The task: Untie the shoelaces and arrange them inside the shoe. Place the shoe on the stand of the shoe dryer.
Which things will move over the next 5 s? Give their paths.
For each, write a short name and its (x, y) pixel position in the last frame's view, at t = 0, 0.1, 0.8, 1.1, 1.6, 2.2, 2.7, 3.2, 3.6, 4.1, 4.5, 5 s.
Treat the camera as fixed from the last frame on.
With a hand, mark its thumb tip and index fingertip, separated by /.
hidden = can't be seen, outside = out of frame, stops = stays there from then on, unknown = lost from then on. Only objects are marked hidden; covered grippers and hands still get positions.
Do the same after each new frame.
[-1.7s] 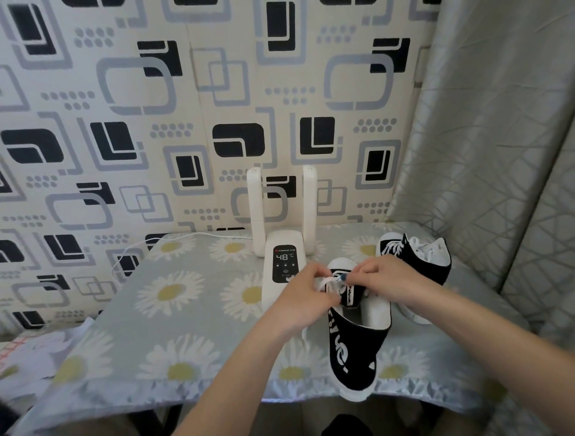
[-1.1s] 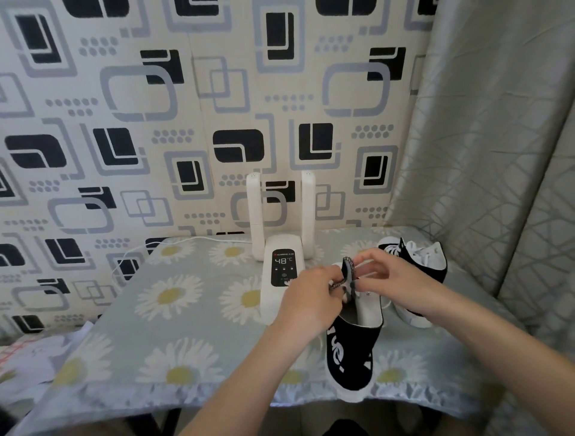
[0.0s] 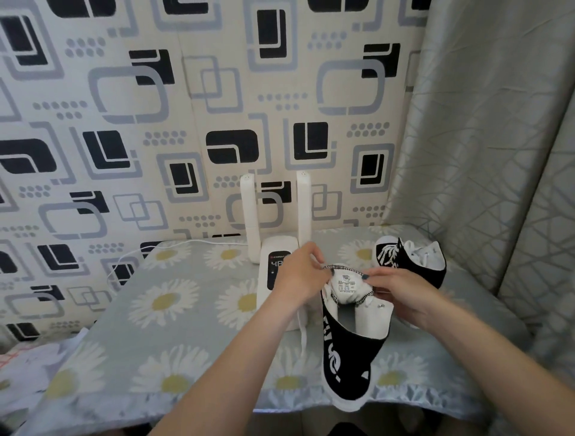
black high-top sneaker with white laces: (352, 337) (352, 336) (350, 337) (354, 303) (338, 285) (338, 263) (355, 163) (321, 127) (307, 133) (316, 122) (304, 154) (300, 183)
left hand: (328, 270)/(325, 263) (327, 266)/(328, 259) (338, 289)/(348, 294) (329, 267)/(339, 264) (314, 248)/(321, 241) (322, 249)/(331, 237) (330, 165)/(343, 161) (304, 135)/(313, 134) (293, 141)/(300, 141) (308, 133)/(315, 130) (284, 162)/(291, 153) (285, 194)/(295, 182)
right hand: (363, 286)/(359, 280) (365, 286)/(361, 278) (372, 297)/(366, 291) (367, 283)/(358, 283) (342, 269)/(337, 259) (344, 264)/(363, 229) (357, 184)/(379, 140) (324, 147)/(332, 104) (310, 146)/(311, 106) (322, 140)/(321, 103) (311, 158)/(307, 124) (304, 185)/(299, 155)

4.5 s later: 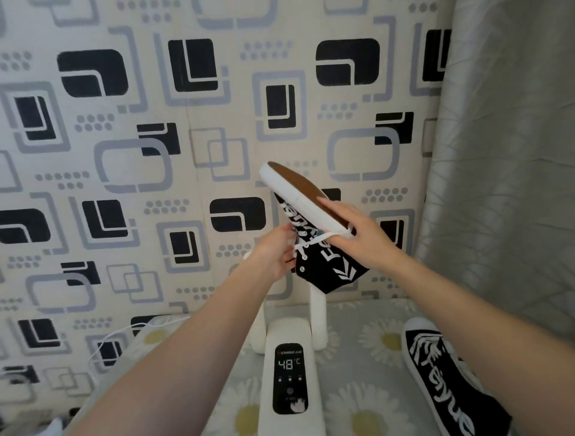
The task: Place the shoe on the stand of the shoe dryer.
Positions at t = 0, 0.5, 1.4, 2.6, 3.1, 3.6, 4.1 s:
black high-top sneaker with white laces: (316, 229) (312, 261) (316, 275) (315, 282) (318, 282) (317, 282) (319, 288)
left hand: (293, 237)/(301, 226) (295, 273)/(306, 259) (292, 278)/(299, 296) (291, 293)/(290, 315) (296, 309)/(292, 322) (296, 309)/(290, 322) (307, 344)/(289, 316)
right hand: (325, 235)/(319, 198) (318, 265)/(311, 229) (325, 276)/(327, 249) (321, 290)/(329, 262) (324, 291)/(329, 263) (322, 296)/(328, 262) (346, 309)/(350, 276)

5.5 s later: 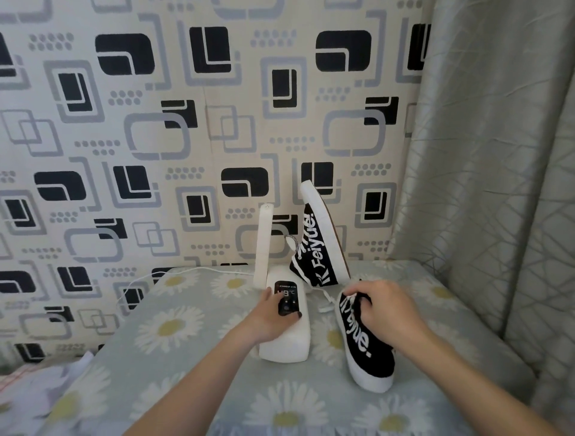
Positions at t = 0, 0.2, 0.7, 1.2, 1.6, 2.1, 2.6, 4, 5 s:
black high-top sneaker with white laces: (365, 337) (350, 346) (352, 355) stops
left hand: (298, 312)/(282, 291) (297, 312)/(282, 291) (344, 303)/(349, 292) (321, 338)/(342, 327) (336, 340)/(346, 334) (346, 324)/(346, 324) (337, 324)/(341, 330) (333, 336)/(330, 352) (301, 282)/(305, 286)
right hand: (365, 299)/(342, 290) (345, 305)/(320, 298) (363, 299)/(344, 280) (369, 339)/(346, 325) (354, 345)/(354, 341) (355, 310)/(351, 308) (340, 314)/(332, 313) (430, 263)/(428, 262) (362, 294)/(360, 309)

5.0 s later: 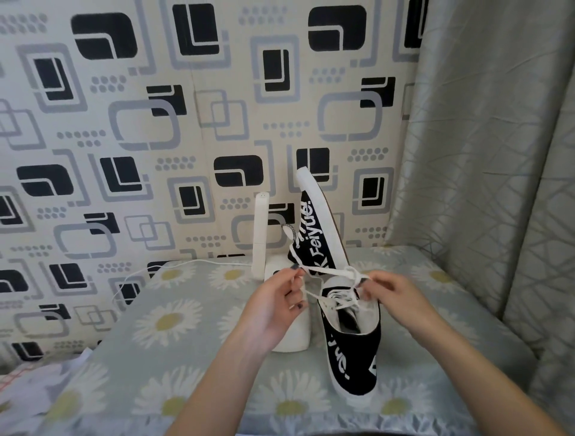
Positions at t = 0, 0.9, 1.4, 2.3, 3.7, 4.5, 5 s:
black high-top sneaker with white laces: (350, 340) (350, 341) (350, 341) (351, 342) (362, 347) stops
left hand: (301, 271)/(304, 275) (232, 309)/(249, 316) (322, 276)/(325, 279) (333, 313)/(322, 298) (340, 312)/(334, 304) (351, 312)/(348, 307) (334, 298)/(348, 307)
right hand: (362, 281)/(361, 297) (396, 295)/(394, 274) (346, 286)/(336, 280) (349, 313)/(356, 308) (369, 314)/(355, 314) (366, 303)/(354, 301) (368, 311)/(357, 306)

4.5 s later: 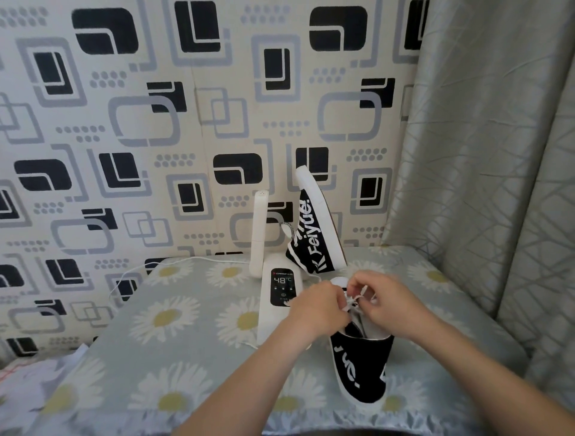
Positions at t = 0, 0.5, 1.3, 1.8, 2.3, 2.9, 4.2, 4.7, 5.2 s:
left hand: (347, 310)/(345, 305) (331, 296)/(345, 304) (334, 318)/(343, 308) (335, 323)/(341, 305) (331, 287)/(342, 300) (345, 319)/(341, 304) (326, 321)/(339, 320) (341, 292)/(349, 287) (337, 325)/(340, 318)
right hand: (363, 301)/(351, 298) (364, 308)/(354, 304) (352, 296)/(353, 302) (363, 299)/(360, 304) (362, 289)/(360, 294) (363, 309)/(346, 301) (372, 297)/(356, 288) (354, 295)/(349, 280) (351, 319)/(343, 317)

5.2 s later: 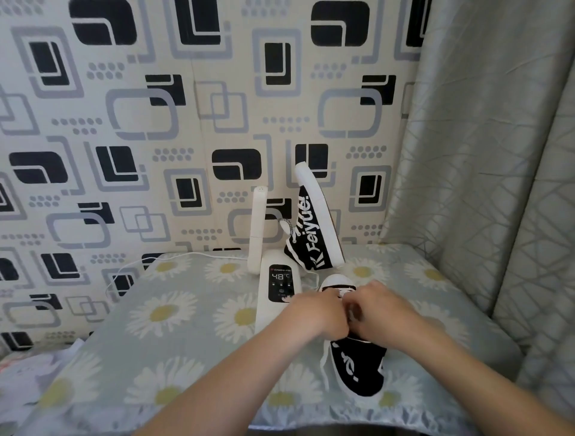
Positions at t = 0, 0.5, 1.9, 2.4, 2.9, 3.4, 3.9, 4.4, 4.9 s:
left hand: (335, 321)/(338, 314) (329, 319)/(326, 323) (354, 333)/(337, 337) (359, 331)/(338, 327) (333, 310)/(332, 303) (339, 289)/(348, 286) (330, 285)/(322, 298) (345, 278)/(347, 262) (345, 311)/(328, 302)
right hand: (348, 315)/(341, 313) (357, 305)/(339, 304) (353, 296)/(350, 299) (363, 294)/(350, 293) (352, 315)/(355, 315) (351, 310)/(356, 308) (363, 285)/(360, 288) (362, 285)/(358, 286) (366, 293)/(357, 285)

